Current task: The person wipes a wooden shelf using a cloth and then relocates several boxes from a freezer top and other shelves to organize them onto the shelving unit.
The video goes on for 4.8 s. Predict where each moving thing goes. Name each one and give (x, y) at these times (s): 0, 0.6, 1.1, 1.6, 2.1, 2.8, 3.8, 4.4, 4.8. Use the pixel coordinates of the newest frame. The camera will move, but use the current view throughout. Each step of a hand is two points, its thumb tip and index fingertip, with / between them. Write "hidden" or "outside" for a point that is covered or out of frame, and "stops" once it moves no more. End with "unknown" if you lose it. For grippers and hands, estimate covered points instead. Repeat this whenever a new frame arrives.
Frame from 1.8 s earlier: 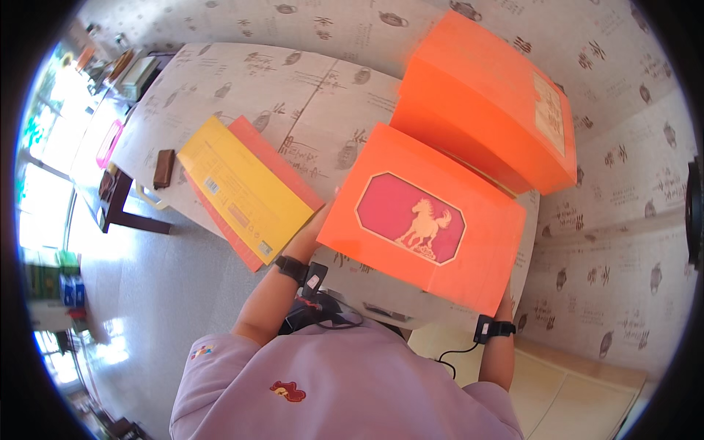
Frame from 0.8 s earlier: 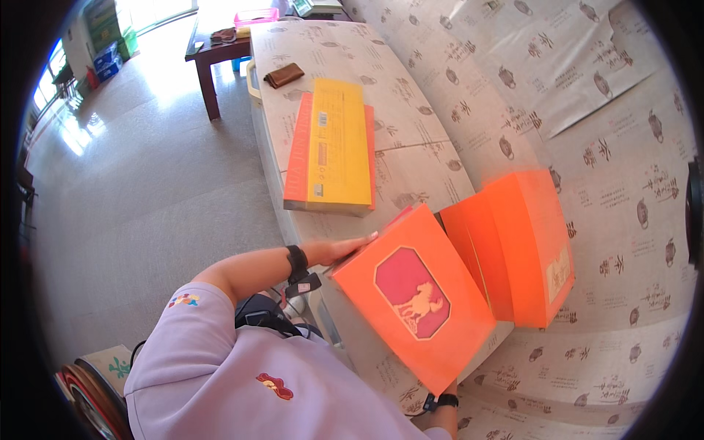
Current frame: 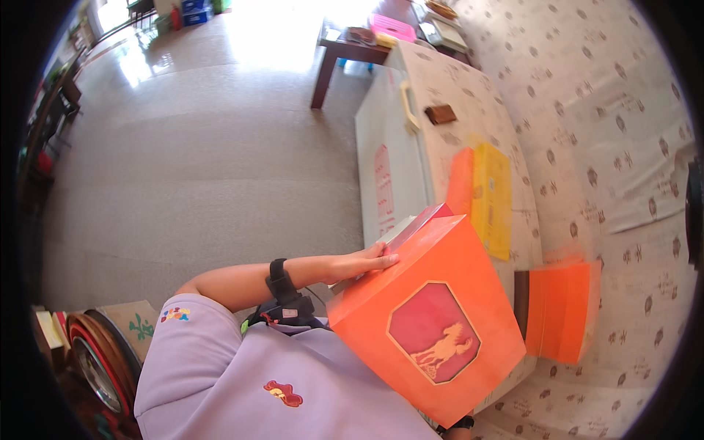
orange gift box with horse emblem: (429, 319) (125, 199) (62, 171) (36, 198) hidden hidden hidden hidden hidden
red gift box with gold lettering: (427, 220) (185, 130) (64, 185) (37, 225) hidden hidden hidden hidden hidden
flat white gift box: (394, 232) (181, 161) (76, 211) (46, 239) hidden hidden hidden hidden hidden
left hand: (398, 256)/(388, 255) (149, 184)/(172, 187) (59, 209)/(71, 214) (33, 230)/(45, 240) unknown
right hand: (456, 359)/(450, 354) (337, 192)/(334, 194) (155, 120)/(159, 125) (82, 149)/(86, 152) (46, 183)/(50, 185) unknown

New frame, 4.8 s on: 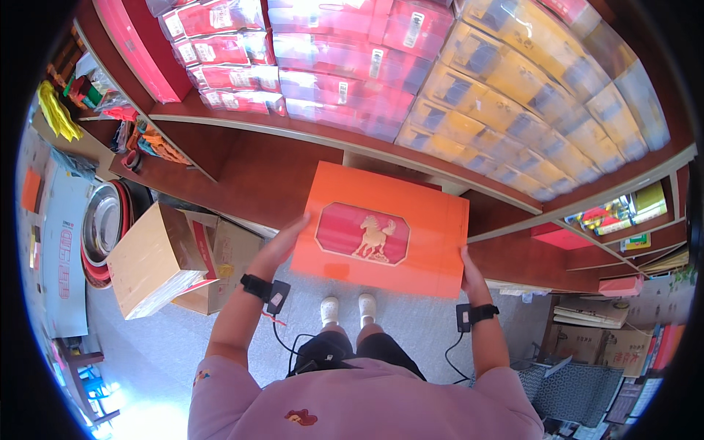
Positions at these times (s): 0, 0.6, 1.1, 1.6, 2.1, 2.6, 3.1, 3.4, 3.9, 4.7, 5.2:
orange gift box with horse emblem: (382, 232) (361, 292) (319, 293) (222, 295) (204, 237) (243, 182) (259, 169) stops
red gift box with gold lettering: (405, 200) (377, 211) (377, 211) (377, 211) (377, 211) (377, 211) (377, 211) (378, 197) (360, 188) (348, 189) (360, 191)
flat white gift box: hidden hidden hidden hidden (360, 255) (360, 255) (360, 255) (360, 255) (374, 233) (402, 279) (444, 311)
left hand: (305, 214)/(321, 217) (244, 290)/(263, 270) (198, 291)/(216, 274) (171, 334)/(178, 309) (198, 284)/(172, 265) (233, 230)/(198, 224) (268, 224)/(272, 224) (294, 197)/(300, 197) (271, 175)/(282, 175) (263, 189)/(273, 187) (293, 194)/(299, 195)
right hand: (463, 247)/(448, 245) (424, 347)/(439, 305) (404, 317)/(412, 288) (287, 221)/(285, 204) (381, 269)/(396, 243) (420, 262)/(429, 251) (410, 229)/(416, 227) (412, 225)/(415, 224) (403, 255)/(402, 263) (429, 314)/(428, 308) (458, 357)/(456, 346)

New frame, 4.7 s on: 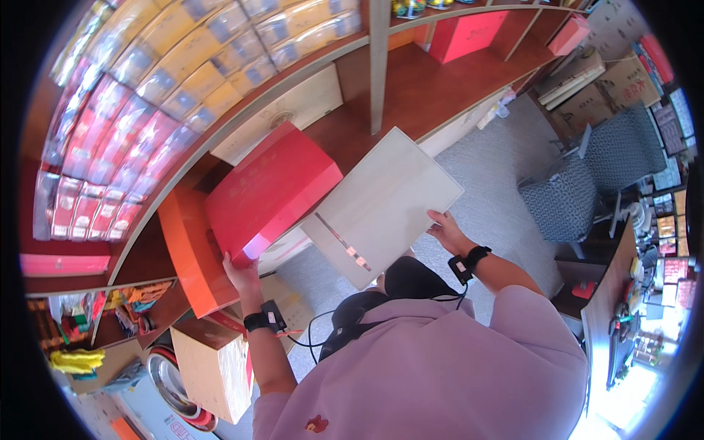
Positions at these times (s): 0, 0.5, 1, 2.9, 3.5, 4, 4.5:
red gift box with gold lettering: (271, 192) (291, 181) (287, 171) (344, 131) stops
flat white gift box: (382, 208) (438, 199) (449, 179) (407, 37) (397, 39) (380, 29) (389, 25)
left hand: (224, 253)/(232, 244) (251, 233)/(258, 228) (257, 212)/(249, 208) (378, 52)/(368, 22) (366, 46)/(369, 9) (352, 35)/(351, 4) (356, 38)/(345, 5)
right hand: (430, 213)/(428, 207) (486, 224)/(480, 216) (504, 215)/(490, 205) (449, 35)/(451, 33) (421, 9)/(427, 17) outside/(413, 5) (422, 28)/(433, 26)

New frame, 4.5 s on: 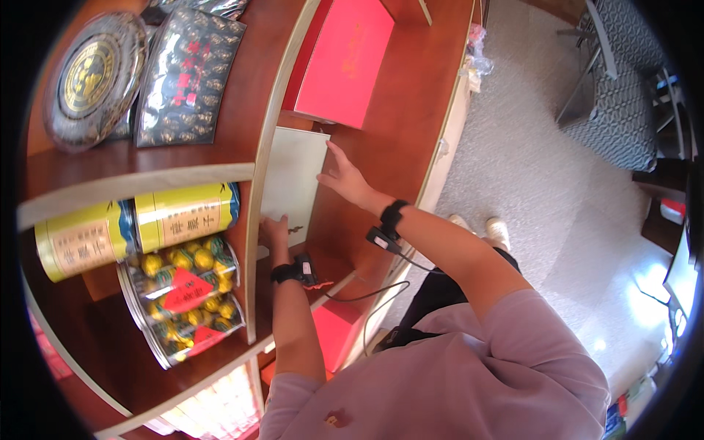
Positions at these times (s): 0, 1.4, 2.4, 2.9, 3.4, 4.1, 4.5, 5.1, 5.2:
orange gift box with horse emblem: hidden (333, 395) (380, 439) (419, 403) (393, 271) (324, 212) (327, 208) (345, 252) (345, 252)
flat white gift box: (293, 187) hidden (316, 237) (316, 237) (316, 237) hidden hidden hidden hidden
left hand: (286, 221)/(248, 207) (344, 390)/(330, 401) (401, 431)/(370, 436) (432, 402)/(390, 400) (391, 290)/(346, 261) (318, 243)/(281, 212) (315, 253)/(277, 234) (394, 288)/(381, 275) (402, 307)/(393, 296)
right hand: (314, 176)/(323, 143) (369, 389)/(372, 386) (417, 374)/(417, 366) (464, 354)/(458, 319) (424, 232)/(447, 182) (311, 195)/(354, 163) (300, 191)/(341, 158) (383, 236)/(380, 212) (389, 251)/(384, 237)

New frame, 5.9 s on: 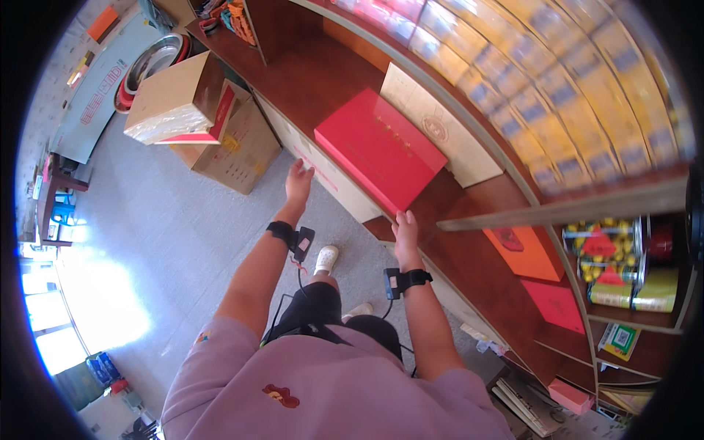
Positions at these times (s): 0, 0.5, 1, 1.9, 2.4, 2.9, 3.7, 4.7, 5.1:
red gift box with gold lettering: (381, 151) (375, 135) (347, 188) (509, 373) (530, 324) (534, 296) (539, 314) stops
left hand: (312, 168)/(303, 161) (310, 119)/(308, 122) (235, 154)/(234, 158) (501, 325)/(508, 306) (521, 296)/(520, 271) (519, 289)/(516, 269) (477, 310)/(463, 287) (163, 250)/(166, 242) (134, 169)/(138, 170)
right hand: (398, 211)/(402, 208) (411, 199)/(411, 198) (379, 249)/(392, 240) (487, 401)/(493, 392) (515, 352)/(526, 348) (532, 316)/(537, 314) (537, 313)/(533, 308) (304, 159)/(301, 161) (239, 125)/(247, 131)

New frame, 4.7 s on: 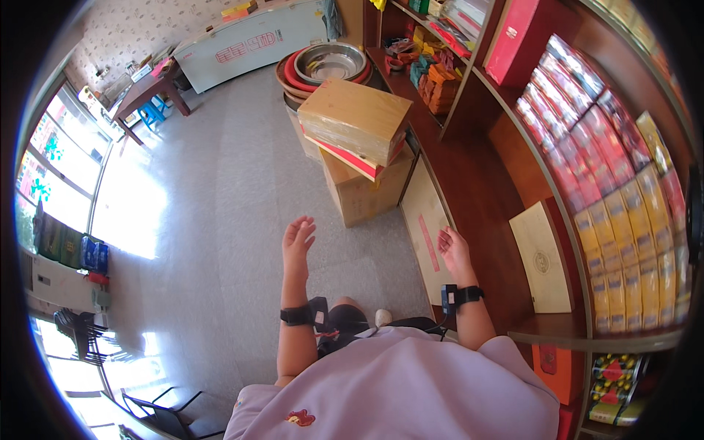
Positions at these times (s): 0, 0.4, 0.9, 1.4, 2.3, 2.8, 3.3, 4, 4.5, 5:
plastic-wrapped wooden box: (354, 119) (354, 119) (357, 105) (386, 99) (462, 180) (463, 178) (454, 168) (462, 146) (455, 144) (473, 154)
left hand: (304, 224)/(307, 218) (291, 133)/(290, 136) (308, 106)/(311, 111) (333, 89)/(337, 91) (425, 148)/(433, 149) (446, 147)/(446, 147) (436, 160)/(434, 144) (402, 144)/(399, 155) (411, 154)/(406, 160) (435, 142)/(434, 132)
right hand: (451, 230)/(446, 230) (405, 169)/(403, 176) (403, 144)/(396, 149) (430, 178)/(425, 176) (465, 277)/(461, 272) (451, 252)/(444, 239) (440, 249)/(430, 244) (418, 188)/(421, 194) (503, 181)/(503, 188) (502, 236)/(497, 242)

